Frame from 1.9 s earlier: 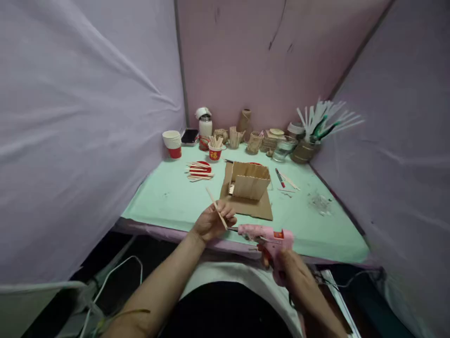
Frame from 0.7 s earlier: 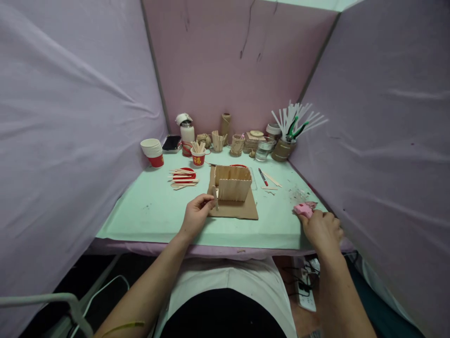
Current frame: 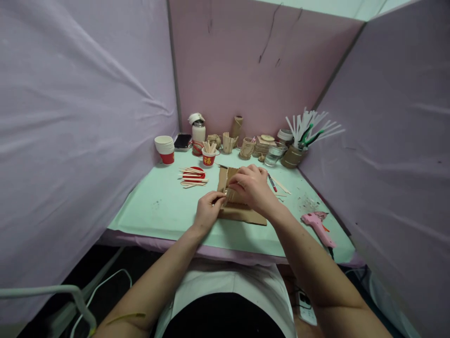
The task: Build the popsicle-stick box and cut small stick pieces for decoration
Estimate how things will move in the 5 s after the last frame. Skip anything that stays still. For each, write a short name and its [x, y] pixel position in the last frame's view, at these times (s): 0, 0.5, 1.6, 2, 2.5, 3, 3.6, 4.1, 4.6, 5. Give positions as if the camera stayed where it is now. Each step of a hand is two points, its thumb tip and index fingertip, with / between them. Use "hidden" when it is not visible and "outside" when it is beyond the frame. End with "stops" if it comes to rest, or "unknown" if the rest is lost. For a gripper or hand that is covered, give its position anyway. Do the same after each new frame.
popsicle-stick box: [236, 192] [236, 192] [236, 192] [236, 192] [236, 192] [236, 192] [244, 188] stops
left hand: [225, 198]/[228, 198] [221, 196]/[221, 194] [225, 199]/[225, 178] [224, 199]/[228, 180] [225, 200]/[229, 180] [228, 200]/[232, 179] [225, 202]/[230, 178] [222, 201]/[224, 180] [223, 199]/[222, 191] [224, 198]/[224, 200]
right hand: [232, 183]/[231, 186] [230, 179]/[231, 184] [229, 178]/[231, 182] [228, 179]/[232, 182] [230, 178]/[231, 182] [231, 178]/[232, 183] [267, 185]/[264, 185] [263, 203]/[264, 200] [258, 204]/[259, 193] [255, 202]/[252, 198]

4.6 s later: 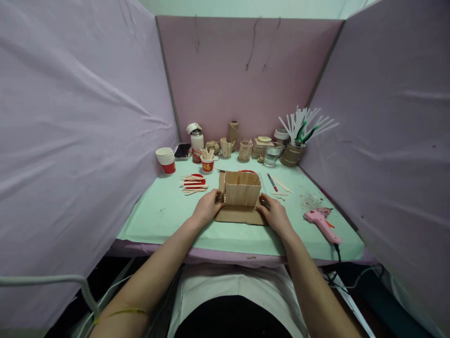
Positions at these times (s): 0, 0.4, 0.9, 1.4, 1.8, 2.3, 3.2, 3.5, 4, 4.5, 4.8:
left hand: [223, 203]/[222, 195] [224, 202]/[224, 203] [225, 202]/[224, 206] [222, 200]/[223, 199] [227, 189]/[227, 179] [230, 191]/[227, 187] [228, 192]/[227, 186] [226, 191]/[225, 188] [226, 191]/[224, 188] [221, 204]/[220, 187] [224, 202]/[224, 192]
right hand: [258, 205]/[259, 194] [255, 203]/[252, 200] [255, 203]/[253, 203] [255, 203]/[252, 201] stops

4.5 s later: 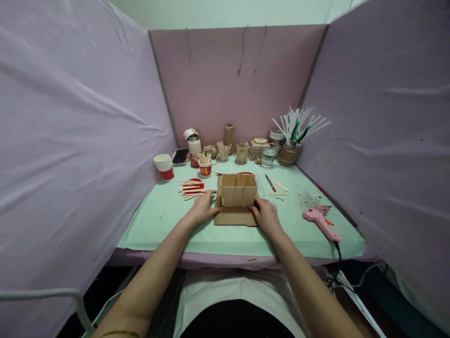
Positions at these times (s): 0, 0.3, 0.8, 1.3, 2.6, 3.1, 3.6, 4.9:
left hand: [219, 207]/[217, 190] [222, 205]/[222, 195] [223, 204]/[220, 207] [221, 205]/[222, 207] [220, 211]/[222, 204] [221, 210]/[223, 206] [221, 210]/[223, 206] [227, 213]/[224, 187]
right hand: [251, 205]/[250, 201] [251, 205]/[250, 201] [251, 204]/[249, 200] [251, 204]/[249, 201] [244, 205]/[246, 185] [243, 203]/[245, 187] stops

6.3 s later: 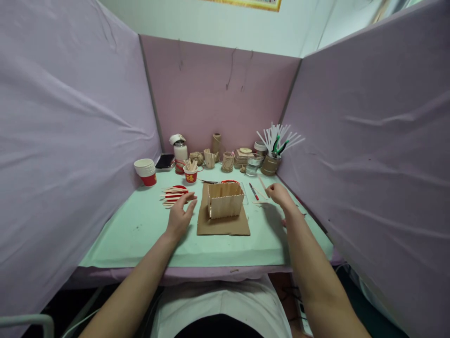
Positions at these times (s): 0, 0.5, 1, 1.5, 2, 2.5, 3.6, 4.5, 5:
wooden popsicle stick: [264, 187] [227, 244] [216, 253] [209, 255] [191, 210] [203, 210] [201, 206] stops
left hand: [197, 202]/[196, 195] [223, 249]/[225, 241] [226, 256]/[226, 255] [224, 255]/[223, 256] [205, 211]/[205, 212] [208, 215]/[209, 219] [207, 216]/[207, 215] [207, 216]/[210, 219] [207, 216]/[210, 219]
right hand: [262, 190]/[263, 190] [229, 251]/[232, 256] [225, 257]/[226, 262] [222, 258]/[225, 263] [232, 240]/[234, 245] [234, 235]/[236, 242] [213, 201]/[213, 204] [214, 200]/[215, 204] [213, 200]/[212, 199]

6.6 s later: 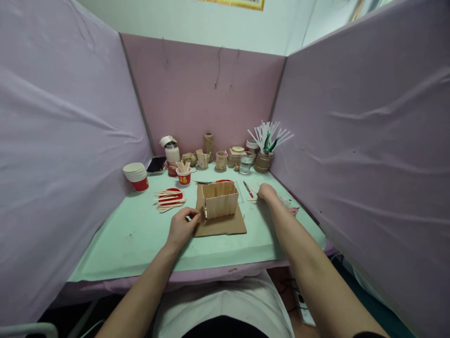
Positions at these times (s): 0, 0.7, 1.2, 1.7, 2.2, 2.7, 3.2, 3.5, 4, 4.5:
wooden popsicle stick: hidden [246, 174] [219, 204] [205, 214] [202, 212] [203, 210] stops
right hand: [255, 191]/[259, 189] [252, 183]/[249, 181] [235, 204]/[231, 202] [215, 203]/[212, 201] [204, 202]/[204, 204] [204, 205]/[203, 208] [205, 205]/[203, 206] [206, 204]/[203, 204] [209, 200]/[206, 200] [205, 200]/[204, 203]

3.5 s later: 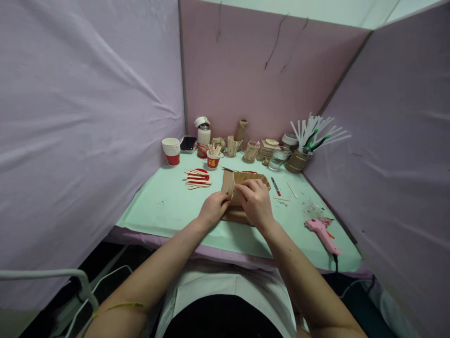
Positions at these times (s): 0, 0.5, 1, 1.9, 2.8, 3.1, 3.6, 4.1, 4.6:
right hand: [238, 189]/[234, 188] [241, 185]/[237, 184] [236, 185]/[235, 187] [237, 185]/[236, 189] [236, 186]/[236, 189] [236, 186]/[236, 189] [236, 186]/[236, 189] [237, 186]/[236, 189] [250, 187]/[251, 186]

